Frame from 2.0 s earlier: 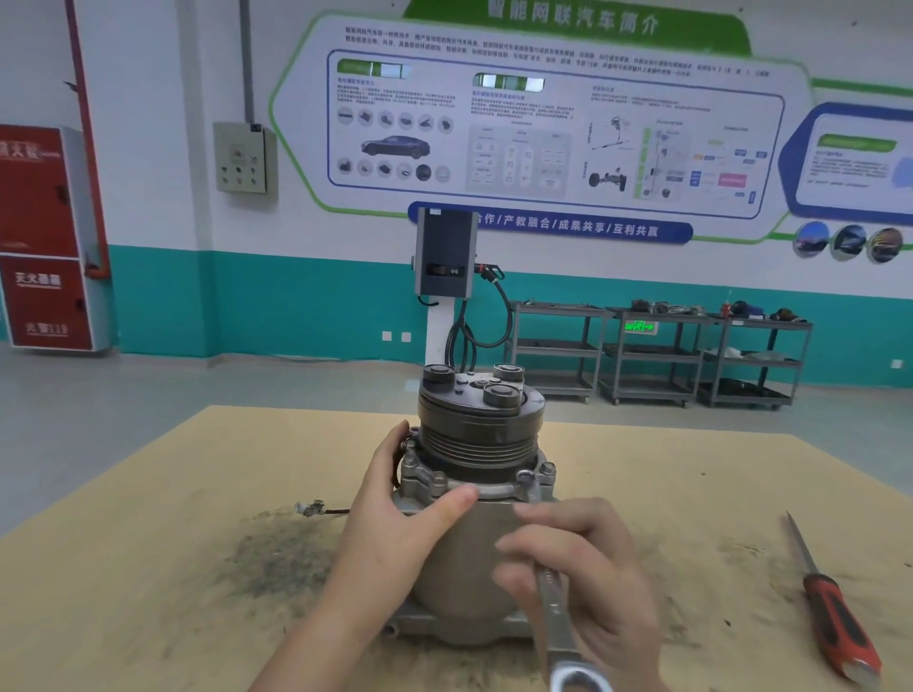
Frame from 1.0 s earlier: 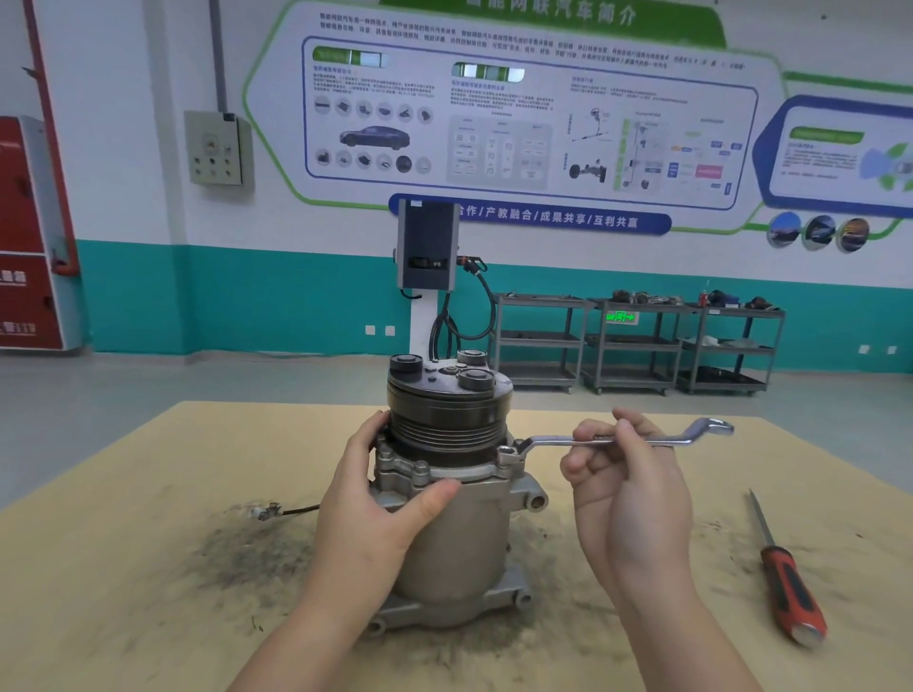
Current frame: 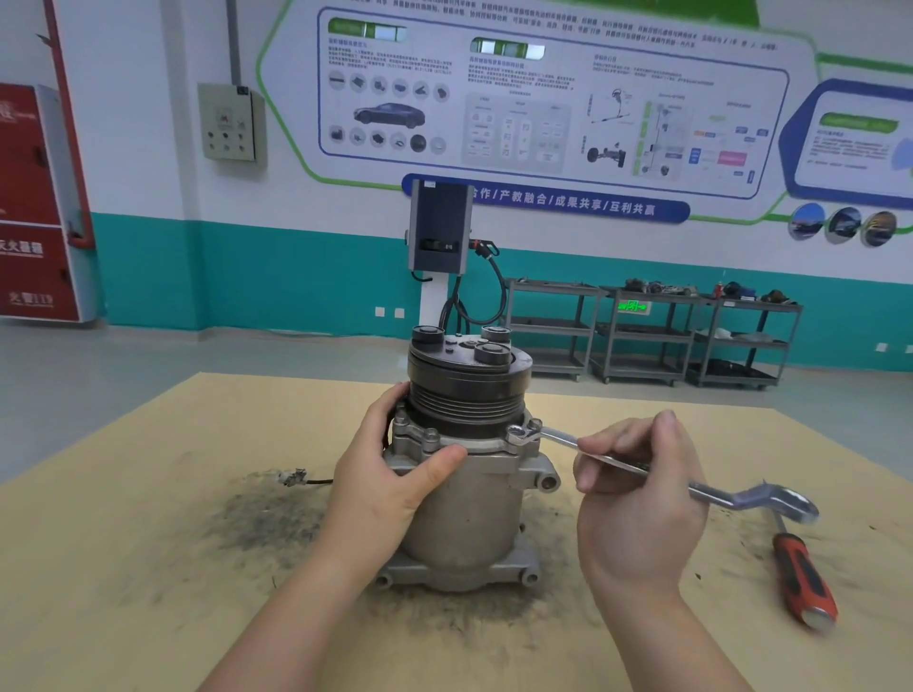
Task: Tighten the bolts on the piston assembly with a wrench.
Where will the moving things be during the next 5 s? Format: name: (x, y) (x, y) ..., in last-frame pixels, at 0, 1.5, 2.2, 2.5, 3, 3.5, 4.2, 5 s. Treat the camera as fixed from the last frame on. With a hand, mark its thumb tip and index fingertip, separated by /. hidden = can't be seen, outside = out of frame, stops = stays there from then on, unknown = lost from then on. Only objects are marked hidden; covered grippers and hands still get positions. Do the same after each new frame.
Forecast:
silver offset ring wrench: (653, 474) (659, 454) (653, 442) (649, 433) (660, 455) (677, 444) (701, 436) (696, 446)
metal compressor (piston assembly) with black pulley: (462, 464) (464, 464) (464, 463) (464, 463) (465, 463) (479, 459) (500, 457) (500, 456)
left hand: (462, 449)/(421, 383) (465, 445)/(421, 382) (462, 447)/(426, 382) (462, 447)/(425, 382) (464, 447)/(428, 385) (510, 439)/(422, 380) (461, 418)/(421, 363) (465, 444)/(451, 396)
right hand: (656, 418)/(609, 451) (634, 391)/(606, 445) (639, 384)/(619, 433) (627, 378)/(622, 426) (633, 393)/(597, 441) (663, 385)/(622, 430) (675, 379)/(643, 413) (675, 384)/(652, 406)

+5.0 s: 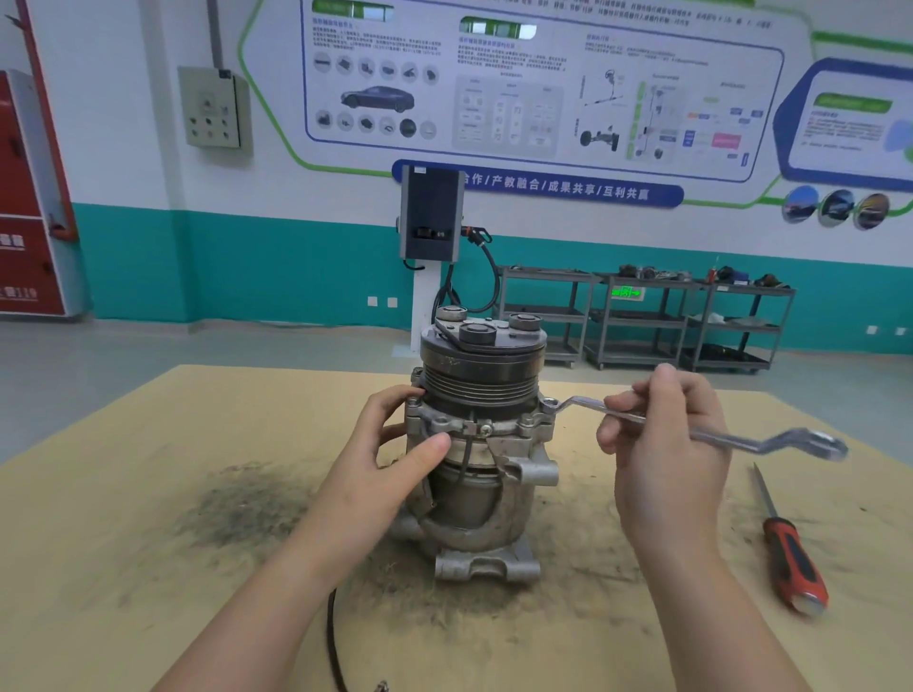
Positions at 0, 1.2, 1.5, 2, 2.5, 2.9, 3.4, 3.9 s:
silver offset ring wrench: (685, 431) (657, 412) (671, 445) (703, 430) (652, 419) (661, 437) (589, 501) (658, 423)
left hand: (442, 433)/(428, 384) (456, 475)/(409, 380) (444, 484)/(435, 411) (438, 475)/(430, 404) (434, 478)/(431, 406) (440, 473)/(433, 400) (417, 456)/(421, 378) (433, 441)/(429, 377)
right hand: (663, 367)/(638, 390) (625, 385)/(629, 365) (633, 406)/(641, 387) (655, 385)/(668, 369) (604, 384)/(607, 367) (616, 396)/(619, 380) (542, 413)/(534, 395) (608, 385)/(606, 365)

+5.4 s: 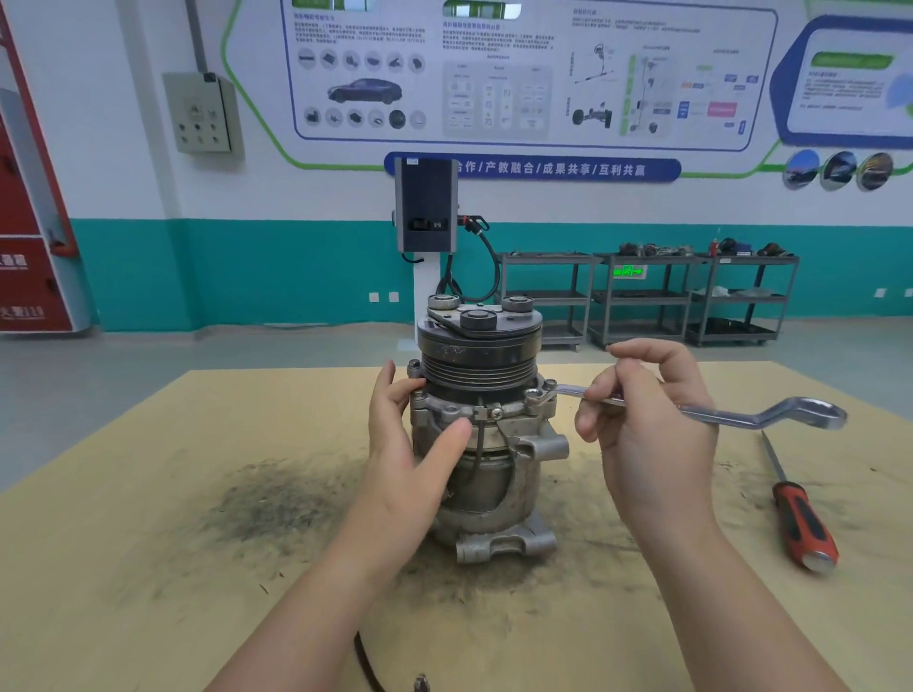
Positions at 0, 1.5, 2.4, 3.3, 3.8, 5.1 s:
silver offset ring wrench: (678, 411) (692, 390) (715, 444) (686, 396) (706, 399) (728, 439)
metal compressor (piston assembly) with black pulley: (479, 429) (511, 439) (507, 436) (507, 436) (511, 437) (515, 434)
left hand: (466, 425)/(419, 361) (515, 426)/(466, 357) (519, 427)/(443, 352) (526, 431)/(473, 355) (532, 436)/(469, 373) (550, 415)/(533, 407)
right hand: (617, 372)/(615, 356) (636, 356)/(633, 342) (661, 383)/(659, 373) (636, 365)/(635, 346) (651, 372)/(654, 358) (663, 380)/(649, 378)

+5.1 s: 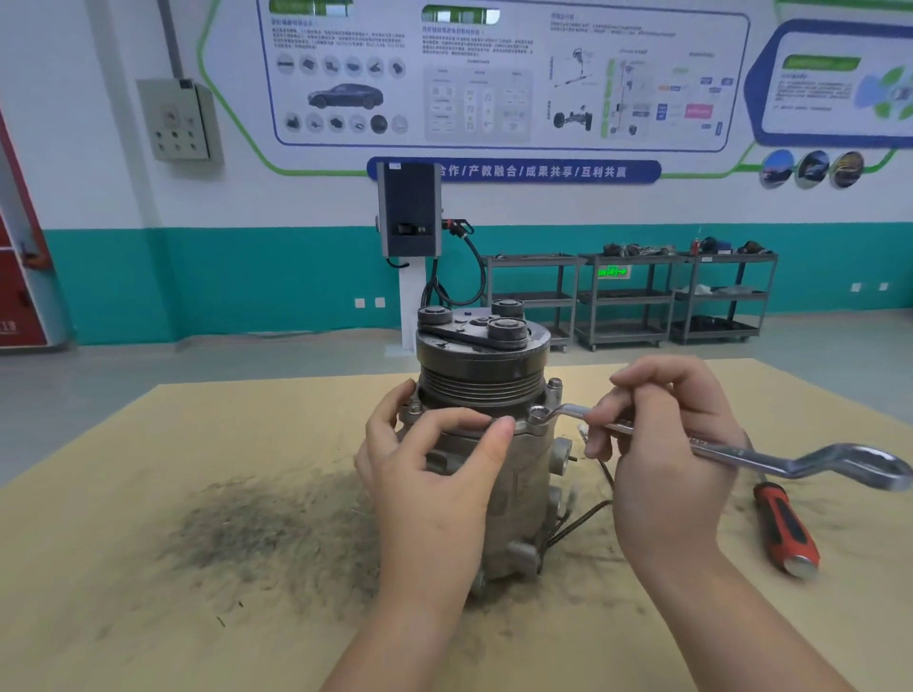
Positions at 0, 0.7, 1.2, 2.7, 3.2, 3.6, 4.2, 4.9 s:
silver offset ring wrench: (699, 447) (688, 410) (681, 415) (709, 437) (714, 398) (723, 430) (697, 412) (661, 481)
metal compressor (piston assembly) with black pulley: (479, 447) (480, 449) (483, 449) (499, 452) (500, 449) (500, 448) (500, 443) (492, 447)
left hand: (515, 425)/(498, 418) (458, 411)/(456, 394) (419, 400)/(424, 391) (532, 442)/(465, 368) (540, 411)/(524, 431) (532, 416)/(530, 428) (430, 383)/(419, 397) (459, 405)/(449, 377)
right hand: (632, 386)/(616, 385) (624, 380)/(623, 370) (604, 377)/(609, 373) (632, 384)/(627, 385) (647, 375)/(641, 360) (652, 387)/(636, 383) (632, 371)/(634, 362) (609, 397)/(602, 392)

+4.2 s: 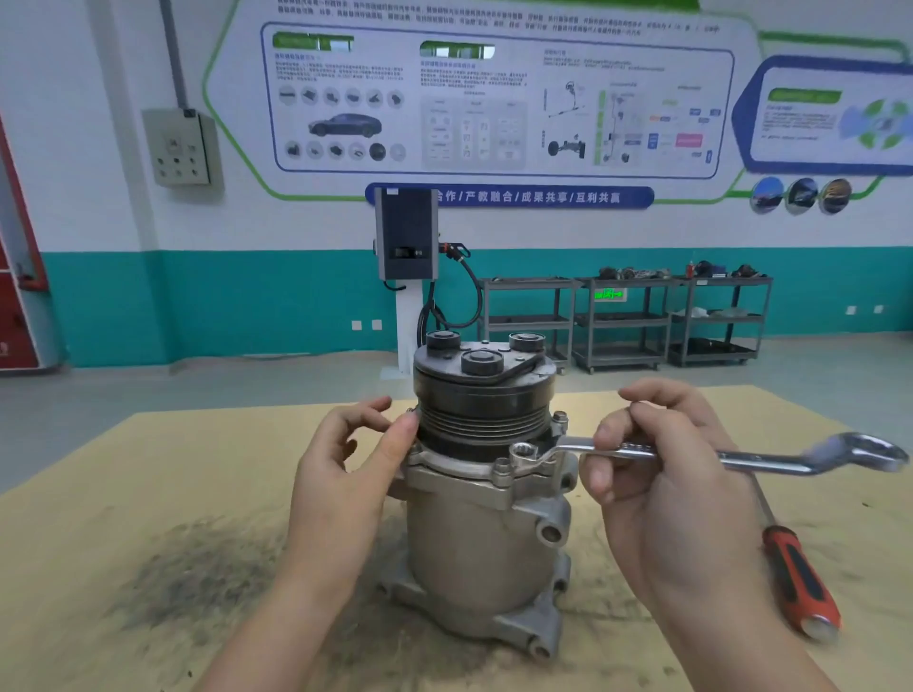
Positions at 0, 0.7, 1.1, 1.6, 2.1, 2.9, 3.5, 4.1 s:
silver offset ring wrench: (699, 458) (660, 546) (735, 474) (687, 433) (702, 511) (677, 450) (677, 538) (695, 445)
left hand: (404, 423)/(395, 436) (438, 447)/(428, 414) (444, 452)/(424, 435) (435, 453)/(446, 448) (405, 438)/(399, 417) (401, 428)/(407, 422) (483, 487)/(391, 421) (516, 508)/(391, 409)
right hand: (626, 410)/(627, 401) (599, 443)/(591, 439) (661, 430)/(686, 404) (634, 405)/(631, 382) (641, 431)/(629, 431) (612, 418)/(609, 403) (598, 449)/(568, 455) (635, 410)/(638, 394)

